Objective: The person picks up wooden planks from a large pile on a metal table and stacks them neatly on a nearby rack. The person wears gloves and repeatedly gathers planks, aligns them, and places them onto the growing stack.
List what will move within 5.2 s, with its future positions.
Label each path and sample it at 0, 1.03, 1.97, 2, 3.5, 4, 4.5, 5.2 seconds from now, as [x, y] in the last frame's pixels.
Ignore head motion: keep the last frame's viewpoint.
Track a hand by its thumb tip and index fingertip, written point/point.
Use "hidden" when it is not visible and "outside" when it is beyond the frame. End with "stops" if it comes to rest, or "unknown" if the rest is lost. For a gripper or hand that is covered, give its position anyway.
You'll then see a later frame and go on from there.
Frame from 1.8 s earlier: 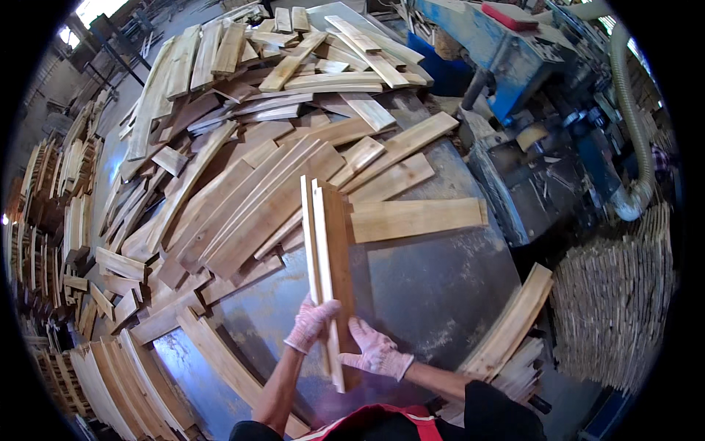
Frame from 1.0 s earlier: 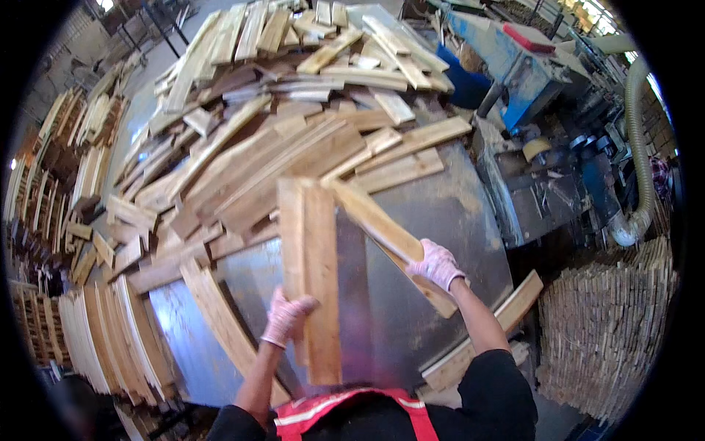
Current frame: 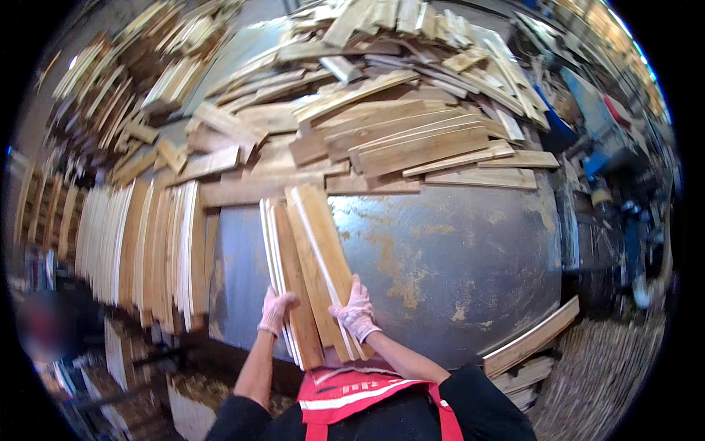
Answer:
bundle of wooden planks: [286, 281] [308, 277] [302, 264] stops
pair of wooden planks: [328, 265] [373, 270] [370, 237] stops
wide tan plank: [308, 276] [341, 276] [327, 266] stops
bunch of pale planks: hidden [480, 167] [471, 128] [474, 132] [453, 112] hidden hidden hidden
bunch of broad planks: [419, 147] [419, 147] [427, 146] [427, 146] [431, 176] [445, 160] [433, 161] [428, 186]
bunch of light planks: [502, 120] [502, 120] [502, 120] [502, 120] [502, 120] [502, 120] [492, 132] [493, 212]
left hand: [293, 295]/[286, 290] [372, 215]/[353, 179] [400, 168]/[390, 142] [395, 171]/[389, 145] [431, 206]/[429, 202] [440, 195]/[432, 185] [435, 204]/[425, 201] [413, 216]/[410, 211]
right hand: [337, 309]/[364, 276] [455, 182]/[468, 171] [488, 137]/[490, 133] [487, 144]/[489, 141] [475, 145]/[481, 137] [478, 142]/[491, 138] [488, 128]/[503, 115] [499, 274]/[523, 253]

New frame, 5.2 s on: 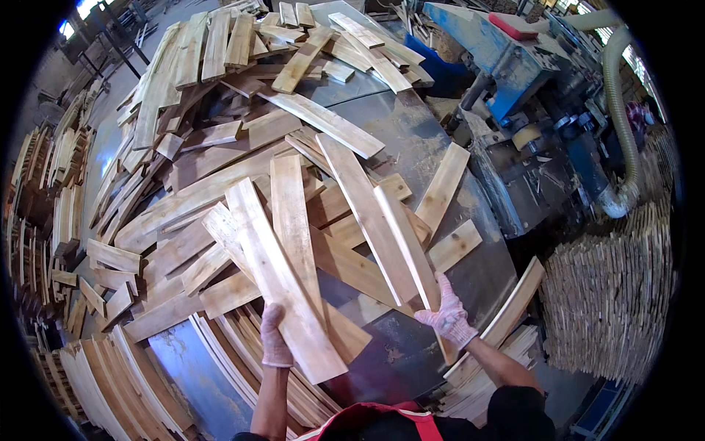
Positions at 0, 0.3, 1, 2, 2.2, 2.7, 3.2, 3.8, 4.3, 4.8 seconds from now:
bundle of wooden planks: [229, 369] [229, 369] [229, 369] [229, 369] [229, 369] [229, 369] [244, 379] [233, 370] stops
pair of wooden planks: [262, 331] [262, 331] [262, 331] [262, 331] [262, 331] [262, 331] [267, 374] [264, 363] stops
wide tan plank: [250, 355] [250, 355] [250, 355] [250, 355] [250, 355] [250, 355] [258, 372] hidden hidden hidden
bunch of broad planks: [281, 270] [272, 273] [280, 275] [204, 346] [166, 395] [237, 383] [229, 388] [218, 377] stops
bunch of light planks: [388, 237] [372, 195] [373, 216] [354, 200] [365, 201] [326, 360] [283, 375] [274, 364] stops
two narrow planks: hidden hidden hidden [343, 277] [343, 277] [343, 277] [343, 277] [328, 270] [360, 190] [381, 208]
long wooden plank: hidden hidden hidden [279, 252] [279, 252] [279, 252] [279, 252] [279, 252] [297, 252] [213, 224]
left hand: [281, 308]/[285, 291] [279, 321]/[273, 300] [304, 317]/[290, 301] [231, 396]/[213, 380] [200, 430]/[177, 415] [262, 402]/[236, 396] [247, 398]/[233, 385] [285, 327]/[267, 294] [265, 270]/[261, 240] [186, 280]/[184, 259]
right hand: [417, 311]/[443, 269] [378, 181]/[400, 141] [393, 261]/[415, 221] [373, 249]/[388, 206] [381, 248]/[396, 204] [370, 406]/[373, 367] [304, 400]/[303, 381] [372, 323]/[397, 295] [377, 238]/[396, 223] [371, 270]/[410, 254]

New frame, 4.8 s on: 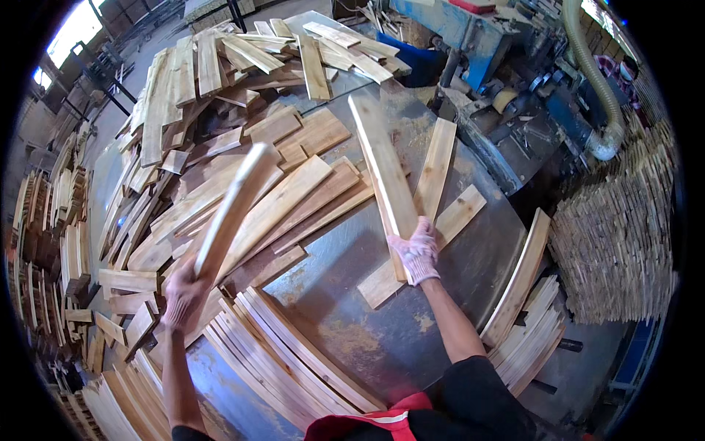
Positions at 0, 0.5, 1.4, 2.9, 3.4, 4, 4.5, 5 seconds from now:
two narrow planks: [386, 176] [370, 199] [237, 250] hidden hidden hidden hidden hidden
long wooden plank: [229, 220] [236, 375] hidden [226, 374] stops
yellowish wooden plank: [434, 171] [434, 171] [434, 171] [377, 242] [533, 276] [511, 275] [470, 301] [439, 315]
knotty wooden plank: [427, 245] [427, 245] [427, 245] [427, 245] [427, 245] [425, 248] [411, 241] [421, 259]
planed wooden plank: hidden hidden [506, 115] [506, 115] [465, 144] [450, 240] [406, 236] [405, 249]
small stack of planks: [520, 278] [520, 278] [520, 278] [520, 278] [520, 278] [512, 276] [501, 319] [483, 335]
left hand: [208, 278]/[204, 259] [270, 396]/[262, 393] [271, 329]/[262, 306] [393, 328]/[390, 305] [408, 190]/[401, 152] [371, 305]/[373, 267] [368, 304]/[346, 268] [452, 376]/[449, 340]
right hand: [387, 242]/[420, 221] [372, 244]/[384, 225] [278, 323]/[277, 293] [402, 300]/[410, 278] [519, 281]/[541, 275] [508, 279]/[538, 276] [508, 322]/[486, 307] [486, 348]/[473, 338]

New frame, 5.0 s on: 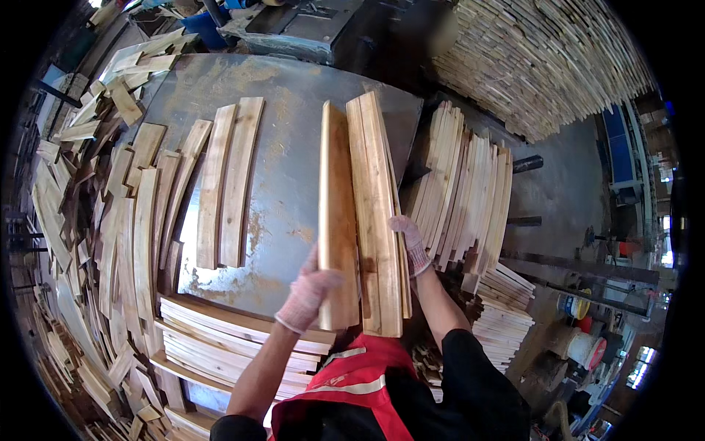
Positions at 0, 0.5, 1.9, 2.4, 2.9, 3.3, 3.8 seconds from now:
bundle of wooden planks: [226, 358] [226, 358] [226, 358] [226, 358] [226, 358] [239, 366] [236, 367]
bunch of broad planks: [220, 369] [220, 369] [220, 369] [220, 369] [220, 369] [243, 372] [240, 371]
long wooden plank: [198, 377] [198, 377] [198, 377] [198, 377] [198, 377] [227, 381] [221, 378]
yellowish wooden plank: [338, 215] [320, 225] hidden hidden hidden hidden hidden
knotty wooden plank: [240, 182] [240, 182] [234, 163] [185, 217] [227, 288] [231, 329] [220, 333]
planed wooden plank: [215, 185] [215, 185] [207, 162] [194, 217] [168, 374] [227, 341] [216, 344]
small stack of planks: [380, 209] [367, 220] [399, 132] [394, 125] stops
left hand: [347, 276]/[331, 238] [334, 271]/[334, 259] [247, 241]/[214, 226] [227, 281]/[253, 260] [256, 390]/[228, 371] [280, 393]/[271, 387] [211, 384]/[222, 363]
right hand: [389, 222]/[373, 219] [374, 229]/[367, 222] [401, 149]/[428, 124] [305, 187]/[305, 159] [246, 282]/[238, 262] [251, 299]/[237, 284] [241, 299]/[243, 290]

